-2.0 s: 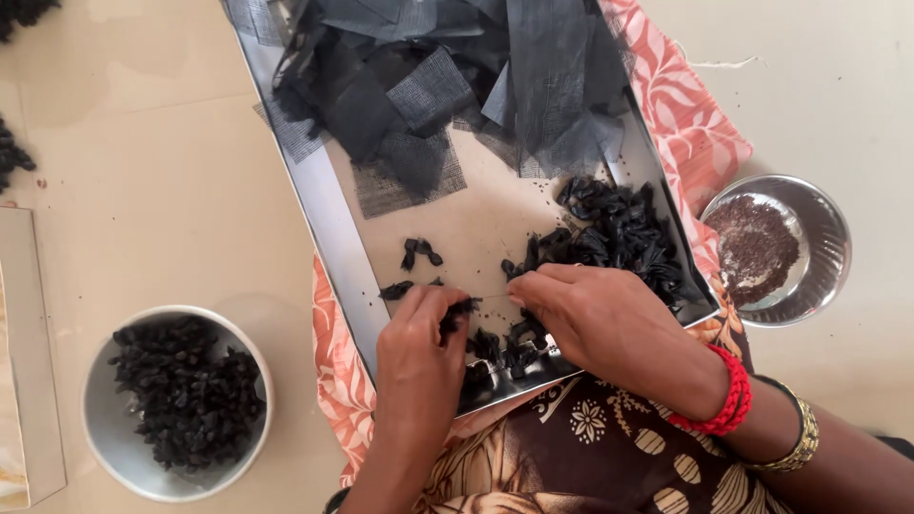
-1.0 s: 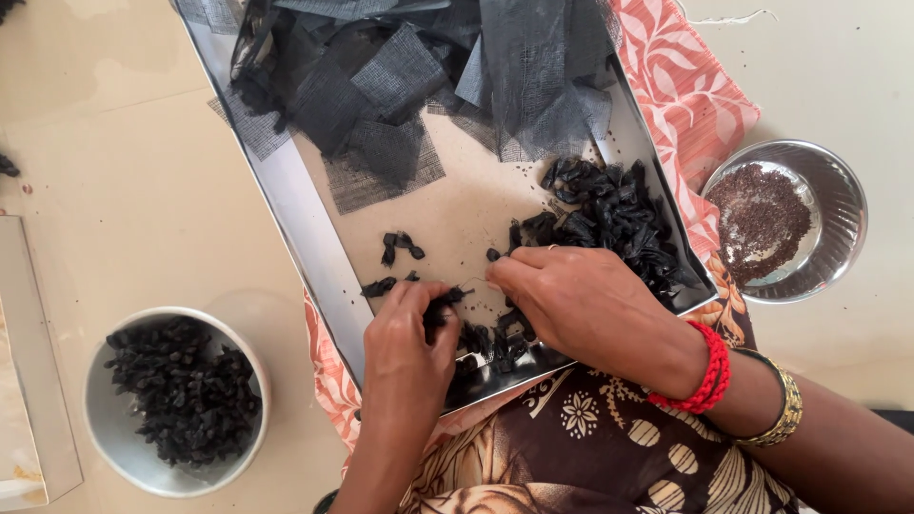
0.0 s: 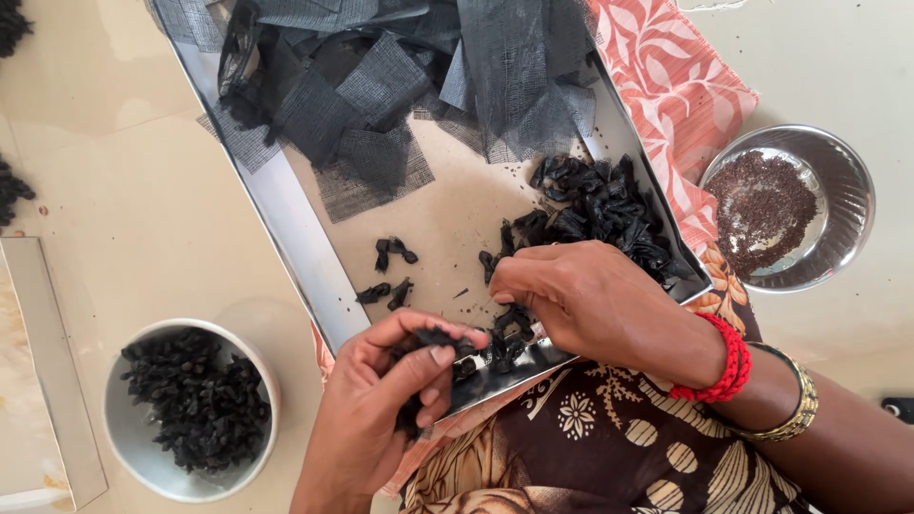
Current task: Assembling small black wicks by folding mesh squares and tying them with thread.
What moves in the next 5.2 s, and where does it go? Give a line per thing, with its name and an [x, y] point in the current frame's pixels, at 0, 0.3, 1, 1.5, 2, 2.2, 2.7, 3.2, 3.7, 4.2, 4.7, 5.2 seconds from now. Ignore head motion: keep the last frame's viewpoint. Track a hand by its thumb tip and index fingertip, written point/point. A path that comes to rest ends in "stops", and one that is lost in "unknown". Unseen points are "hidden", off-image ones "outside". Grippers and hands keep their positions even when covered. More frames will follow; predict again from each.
string of tied black wicks: [426, 354] [439, 372] [424, 408] [437, 408] [345, 363] [375, 369] [378, 378] [378, 369] [387, 363] [388, 361] [378, 369] [371, 373]
small black wick: [400, 294] [400, 294] [400, 294] [359, 281] [379, 364] [397, 355] [411, 351] [393, 347] hidden hidden hidden hidden
left hand: [440, 350]/[449, 338] [450, 371]/[461, 354] [454, 410]/[456, 405] [460, 415]/[470, 406] [369, 337]/[391, 326] [418, 353]/[439, 349] [432, 370]/[445, 361] [425, 357]/[418, 348] [429, 355]/[434, 347] [430, 348]/[438, 338] [414, 359]/[417, 354] [408, 375]/[414, 364]
right hand: [530, 301]/[510, 295] [531, 304]/[508, 300] [542, 359]/[520, 356] [376, 282]/[365, 272] [423, 382]/[399, 375] [435, 386]/[409, 379] [437, 380]/[420, 333] [448, 374]/[428, 344] [461, 368]/[441, 352] [465, 373]/[437, 345] [471, 341]/[454, 330] [465, 366]/[452, 358]

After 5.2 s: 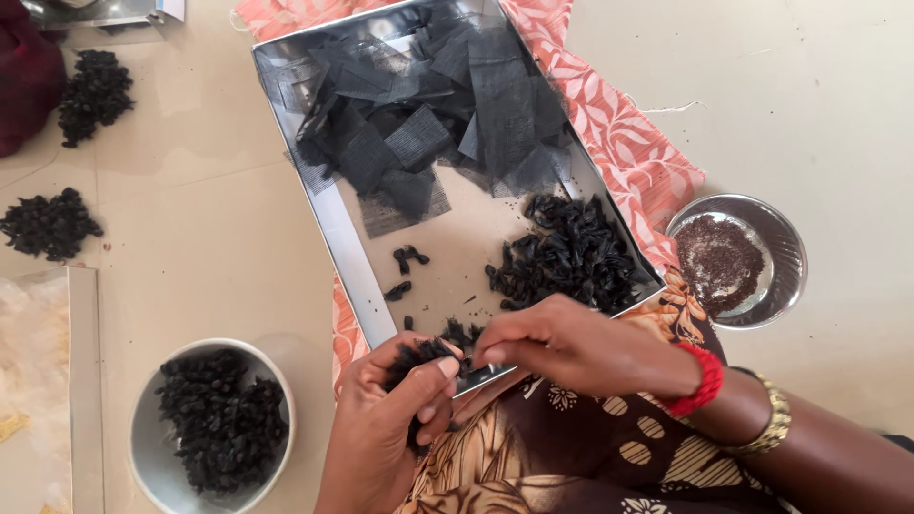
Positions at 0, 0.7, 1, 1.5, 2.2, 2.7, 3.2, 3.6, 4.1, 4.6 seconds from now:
string of tied black wicks: [416, 366] [414, 365] [437, 371] [425, 366] [441, 370] [428, 359] [429, 360] [386, 369] [431, 394] [405, 385]
left hand: [444, 367]/[448, 361] [444, 352]/[450, 344] [466, 374]/[474, 362] [447, 355]/[453, 345] [461, 362]/[459, 352] [437, 344]/[444, 334] [433, 350]/[446, 336] [404, 361]/[415, 353] [460, 384]/[476, 383] [434, 375]/[433, 370]
right hand: [487, 361]/[475, 359] [489, 400]/[480, 409] [510, 328]/[480, 321] [513, 396]/[483, 407] [531, 329]/[503, 314] [507, 361]/[437, 337] [491, 384]/[438, 377] [731, 296]/[678, 293] [515, 404]/[461, 333] [603, 267]/[573, 229]

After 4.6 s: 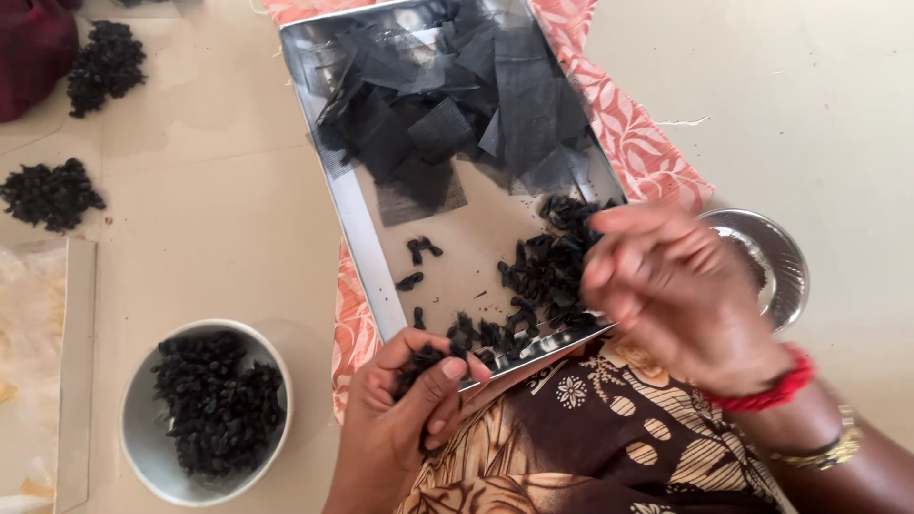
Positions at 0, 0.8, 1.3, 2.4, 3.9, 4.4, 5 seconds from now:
string of tied black wicks: [423, 370] [339, 346] [453, 380] [436, 361] [455, 391] [462, 384] [444, 373]
left hand: [453, 361]/[451, 357] [374, 325]/[370, 322] [489, 375]/[486, 372] [461, 352]/[468, 347] [496, 391]/[501, 384] [495, 382]/[488, 374] [457, 366]/[473, 359]
right hand: [634, 260]/[608, 221] [707, 381]/[668, 382] [847, 238]/[842, 212] [526, 365]/[463, 332] [521, 422]/[476, 355] [530, 342]/[499, 315] [559, 370]/[491, 363]

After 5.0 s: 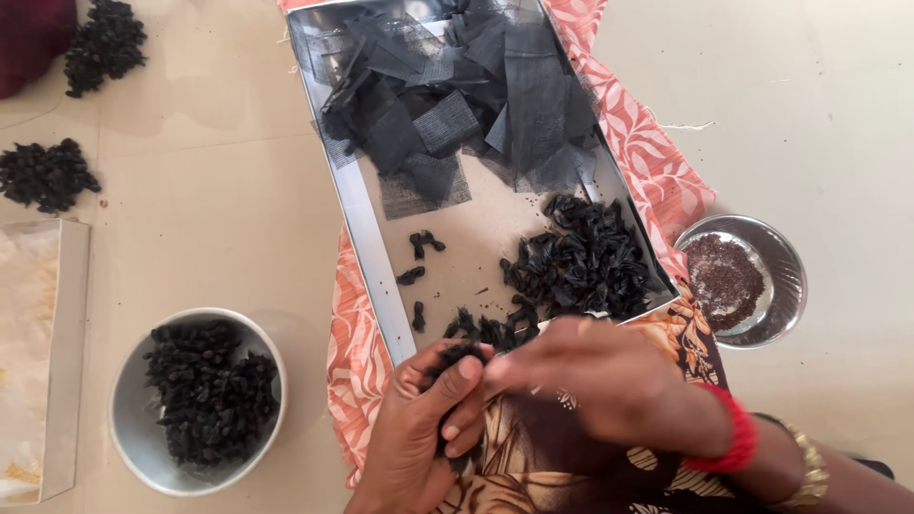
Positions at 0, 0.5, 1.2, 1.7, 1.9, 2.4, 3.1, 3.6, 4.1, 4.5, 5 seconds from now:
string of tied black wicks: [451, 368] [421, 394] [485, 418] [419, 372] [433, 363] [444, 361] [438, 355] [442, 352] [452, 351] [449, 354] [467, 359]
small black wick: [411, 276] [411, 276] [411, 276] [433, 300] [466, 331] [481, 335] hidden hidden hidden hidden hidden
left hand: [465, 362]/[482, 355] [471, 396]/[460, 387] [525, 432]/[515, 424] [458, 355]/[468, 354] [450, 346]/[458, 336] [474, 348]/[477, 340] [470, 348]/[466, 349] [473, 352]/[468, 349] [480, 350]/[484, 341] [481, 348]/[482, 346] [491, 362]/[494, 352]
right hand: [568, 370]/[502, 360] [783, 383]/[742, 395] [476, 295]/[461, 281] [457, 306]/[450, 302] [492, 336]/[482, 323] [503, 346]/[489, 341] [514, 360]/[484, 323] [506, 363]/[489, 346] [510, 386]/[508, 390] [550, 311]/[537, 317] [543, 314]/[522, 306]

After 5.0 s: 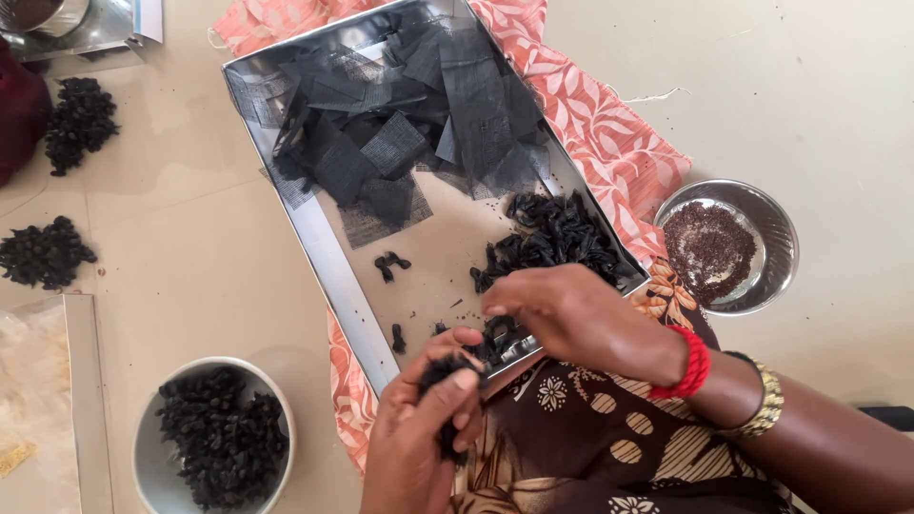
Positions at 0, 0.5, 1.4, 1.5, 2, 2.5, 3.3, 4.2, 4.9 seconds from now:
string of tied black wicks: [444, 378] [448, 388] [418, 380] [432, 387] [422, 389] [418, 378] [419, 394] [423, 394] [407, 402]
left hand: [468, 378]/[472, 367] [474, 376]/[473, 368] [436, 372]/[448, 363] [456, 377]/[468, 370] [455, 377]/[447, 375] [438, 360]/[457, 358] [448, 384]/[459, 375] [460, 380]/[463, 379] [424, 405]/[432, 390]
right hand: [517, 322]/[494, 317] [513, 318]/[489, 304] [730, 292]/[693, 282] [671, 303]/[638, 277] [564, 403]/[525, 401] [505, 377]/[437, 350] [701, 293]/[646, 270] [498, 388]/[428, 346] [684, 322]/[657, 316]

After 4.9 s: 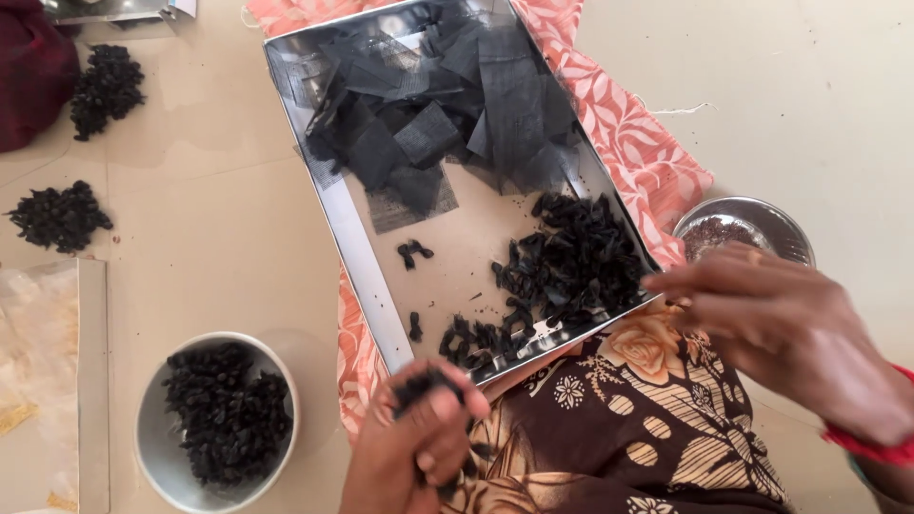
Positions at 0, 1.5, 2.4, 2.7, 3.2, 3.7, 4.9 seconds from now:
string of tied black wicks: [423, 391] [407, 382] [446, 362] [450, 364] [471, 369] [454, 360] [467, 374]
small black wick: [414, 327] [432, 339] hidden hidden hidden hidden hidden
left hand: [441, 395]/[447, 380] [431, 357]/[438, 346] [478, 355]/[477, 351] [486, 356]/[484, 349] [501, 362]/[505, 354] [484, 348]/[488, 343] [495, 360]/[493, 361]
right hand: [701, 327]/[675, 320] [458, 337]/[446, 330] [511, 370]/[483, 336] [527, 367]/[513, 379] [538, 320]/[519, 309] [569, 347]/[542, 353] [562, 304]/[545, 299]

